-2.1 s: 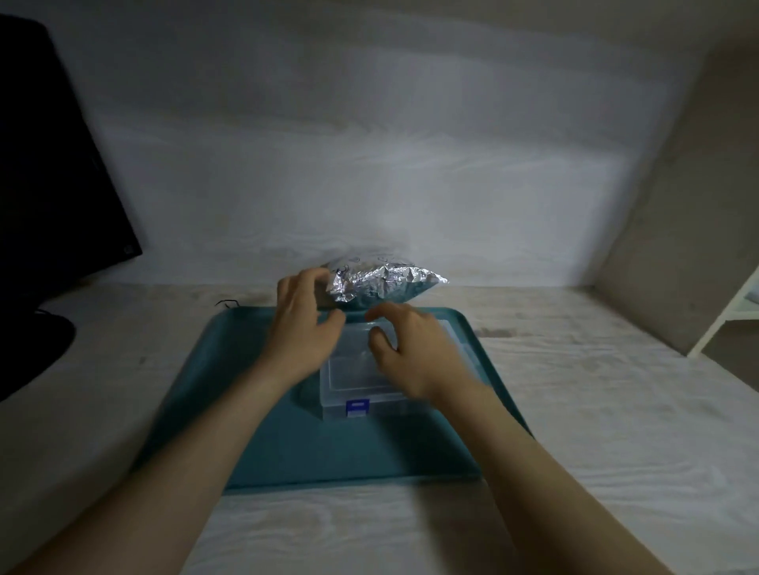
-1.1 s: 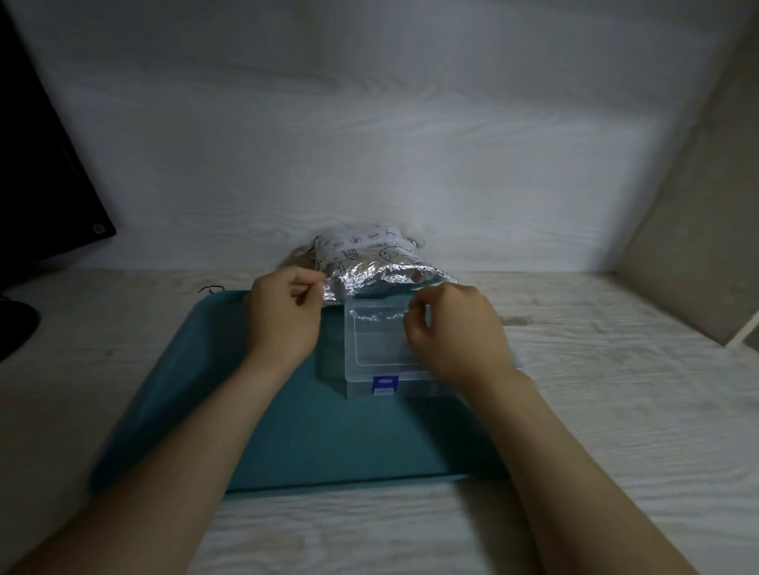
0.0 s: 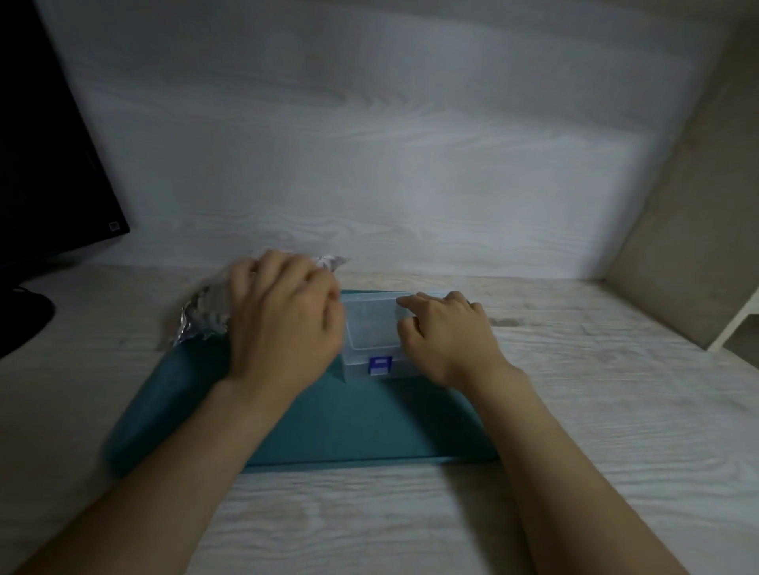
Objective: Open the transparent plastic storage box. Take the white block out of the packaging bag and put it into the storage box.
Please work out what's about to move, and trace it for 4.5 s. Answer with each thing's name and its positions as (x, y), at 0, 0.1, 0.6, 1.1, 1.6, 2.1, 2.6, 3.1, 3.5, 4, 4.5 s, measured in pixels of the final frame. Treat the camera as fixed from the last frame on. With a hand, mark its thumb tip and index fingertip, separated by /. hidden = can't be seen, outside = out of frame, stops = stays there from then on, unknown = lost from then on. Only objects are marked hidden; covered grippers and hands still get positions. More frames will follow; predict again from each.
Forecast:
transparent plastic storage box with blue latches: (406, 336) (406, 336) (412, 335) (407, 332) (399, 333) (400, 336) (412, 333) (420, 339) (418, 342) (426, 346) (426, 346)
silver foil packaging bag: (237, 299) (254, 302) (254, 302) (254, 302) (254, 302) (254, 302) (254, 302) (254, 302) (249, 310) (269, 301) (275, 292)
left hand: (320, 297)/(324, 302) (363, 323)/(358, 327) (387, 341)/(386, 316) (379, 345)/(382, 306) (373, 354)/(379, 303) (377, 344)/(334, 263) (380, 342)/(370, 328) (387, 346)/(362, 376) (292, 278)/(304, 269) (221, 275)/(231, 295) (213, 261)/(249, 261)
right hand: (407, 317)/(400, 302) (417, 321)/(402, 298) (450, 342)/(425, 315) (445, 331)/(422, 315) (410, 351)/(418, 315) (418, 329)/(431, 310) (476, 259)/(482, 262) (415, 297)/(416, 275) (410, 302)/(404, 312) (343, 306)/(335, 285) (273, 325)/(288, 268)

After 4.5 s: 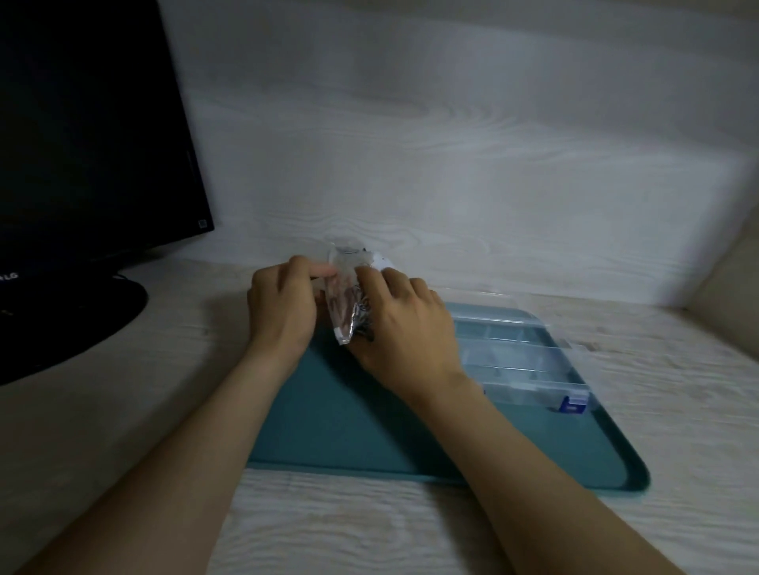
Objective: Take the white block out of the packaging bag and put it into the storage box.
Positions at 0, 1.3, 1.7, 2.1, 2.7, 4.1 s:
silver foil packaging bag: (353, 296) (332, 298) (365, 300) (366, 293) (374, 290) (358, 308)
left hand: (305, 262)/(335, 265) (395, 278)/(403, 268) (368, 274)/(371, 271) (310, 268)/(308, 264) (294, 241)/(297, 254) (396, 294)/(386, 260)
right hand: (351, 329)/(368, 274) (411, 281)/(403, 282) (421, 282)/(417, 288) (436, 280)/(438, 288) (443, 277)/(442, 276) (400, 322)/(403, 295)

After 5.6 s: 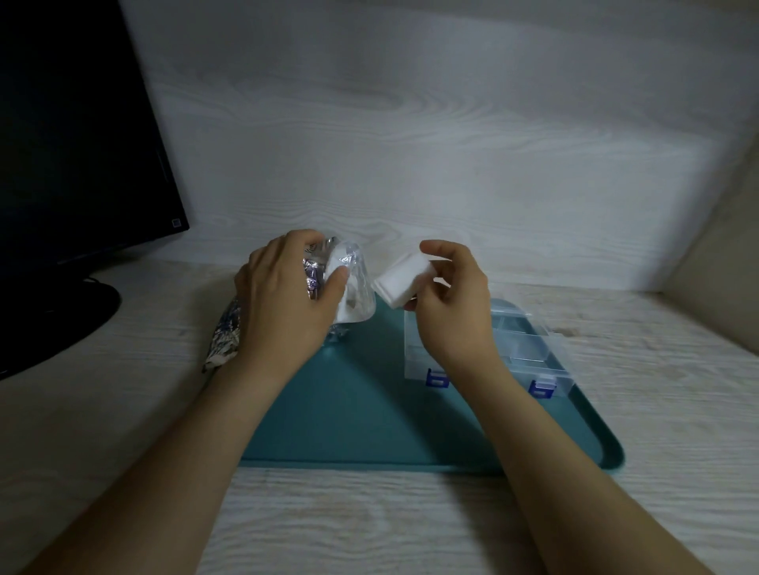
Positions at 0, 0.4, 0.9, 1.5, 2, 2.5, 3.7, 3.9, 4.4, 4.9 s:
transparent plastic storage box with blue latches: (482, 351) (482, 351) (482, 351) (482, 351) (482, 351) (495, 364) stops
white block of cotton pads: (403, 279) (404, 263) (378, 283) (381, 287) (429, 271) (439, 319) (426, 348) stops
white block of cotton pads: hidden hidden hidden hidden hidden hidden hidden hidden (350, 295) (369, 287)
left hand: (343, 271)/(323, 247) (361, 244)/(373, 252) (363, 249)/(412, 271) (377, 250)/(418, 269) (416, 279)/(426, 306) (446, 379)/(445, 392) (352, 282)/(311, 244) (341, 283)/(309, 255) (322, 277)/(317, 266) (317, 283)/(308, 238)
right hand: (428, 280)/(423, 249) (424, 264)/(418, 230) (376, 323)/(383, 243) (385, 322)/(391, 293) (455, 262)/(444, 243) (453, 293)/(438, 276) (432, 313)/(424, 332) (381, 303)/(377, 290) (348, 304)/(339, 297) (382, 282)/(372, 268)

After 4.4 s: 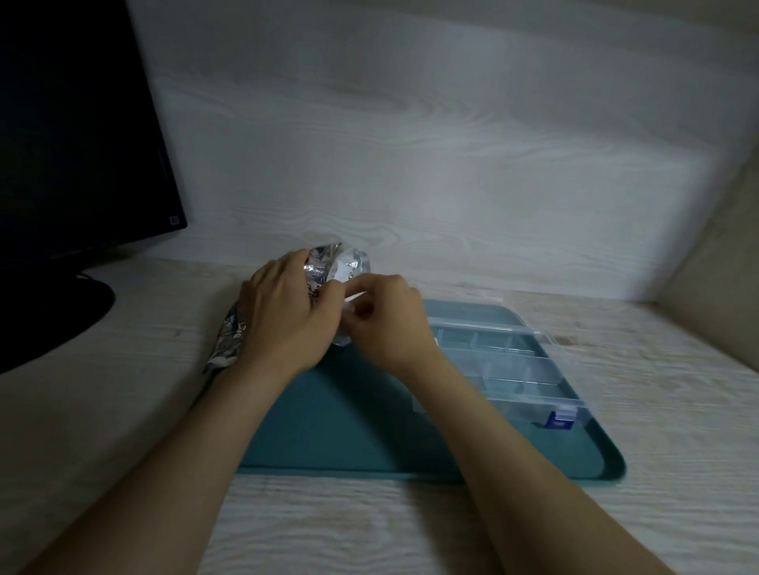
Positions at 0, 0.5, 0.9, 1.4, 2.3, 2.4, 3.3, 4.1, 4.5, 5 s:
white block of cotton pads: (352, 299) (372, 292) (398, 288) (424, 278) (434, 290) (432, 288) (427, 292) (429, 299) (431, 302) (429, 313)
left hand: (326, 281)/(320, 269) (321, 286)/(312, 240) (350, 298)/(357, 293) (409, 274)/(407, 269) (394, 291)/(407, 285) (394, 292)/(406, 287) (400, 283)/(429, 279) (396, 285)/(424, 282) (403, 288)/(429, 288) (402, 318)/(417, 296)
right hand: (350, 308)/(341, 301) (386, 287)/(376, 272) (416, 284)/(397, 277) (432, 273)/(424, 259) (451, 281)/(443, 267) (443, 280)/(435, 272) (428, 290)/(439, 284) (434, 301)/(442, 289) (429, 302)/(439, 291) (420, 304)/(422, 292)

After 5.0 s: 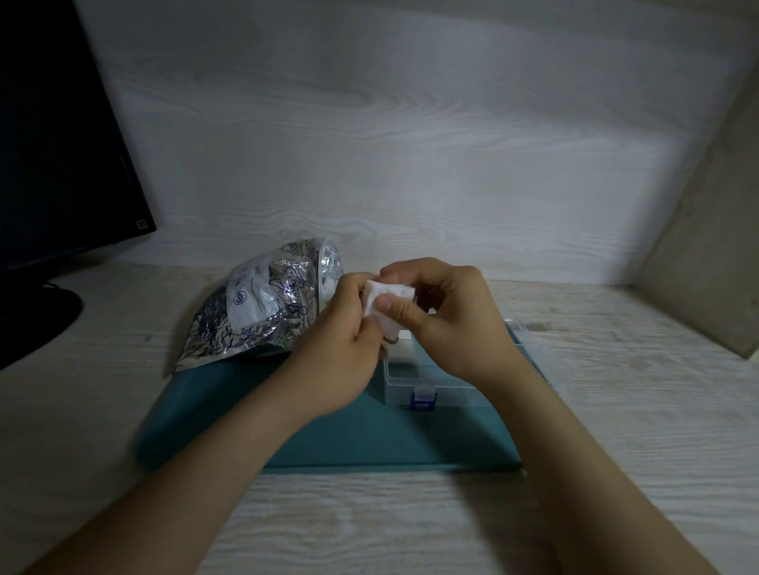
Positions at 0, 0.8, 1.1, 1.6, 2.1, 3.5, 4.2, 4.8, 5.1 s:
white block of cotton pads: (388, 306) (404, 332) (399, 342) stops
white block of cotton pads: hidden hidden hidden hidden hidden (315, 289) (394, 275) (378, 280) (379, 282)
left hand: (368, 312)/(382, 290) (385, 342)/(382, 303) (385, 343)/(385, 306) (388, 344)/(382, 302) (372, 295)/(396, 274) (291, 265)/(268, 261) (336, 268)/(349, 249) (366, 291)/(383, 287) (364, 291)/(381, 297)
right hand: (384, 297)/(386, 285) (411, 312)/(410, 293) (394, 321)/(394, 314) (412, 311)/(404, 305) (403, 311)/(424, 346) (327, 277)/(323, 272) (397, 261)/(399, 258) (392, 286)/(398, 261) (398, 284)/(412, 268)

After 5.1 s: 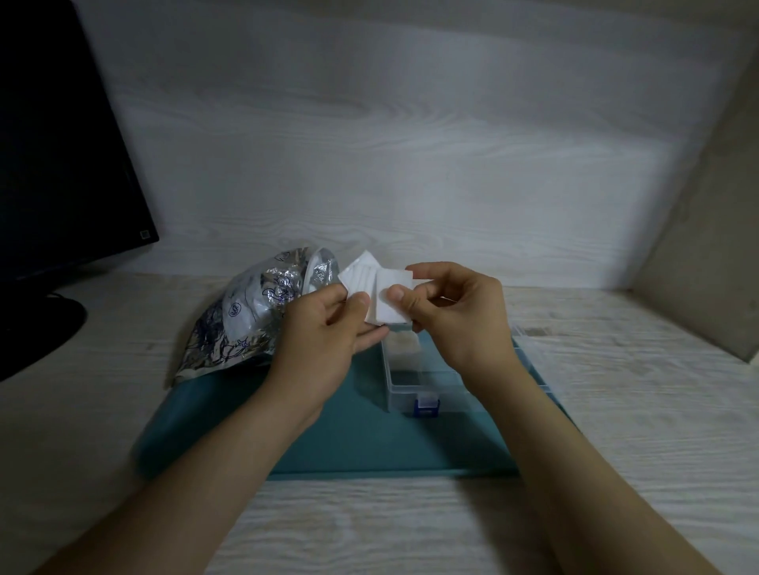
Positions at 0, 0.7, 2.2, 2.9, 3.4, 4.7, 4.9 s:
white block of cotton pads: (377, 289) (381, 285) (376, 293) (380, 297) (399, 291) (376, 298) (378, 300)
left hand: (363, 298)/(380, 304) (367, 295)/(386, 290) (358, 290)/(383, 294) (373, 295)/(397, 301) (370, 316)/(387, 307) (357, 297)/(387, 304) (367, 296)/(394, 302)
right hand: (396, 291)/(410, 275) (396, 290)/(410, 298) (388, 295)/(394, 270) (398, 292)/(398, 284) (436, 272)/(420, 275) (365, 325)/(383, 291) (363, 328)/(378, 289)

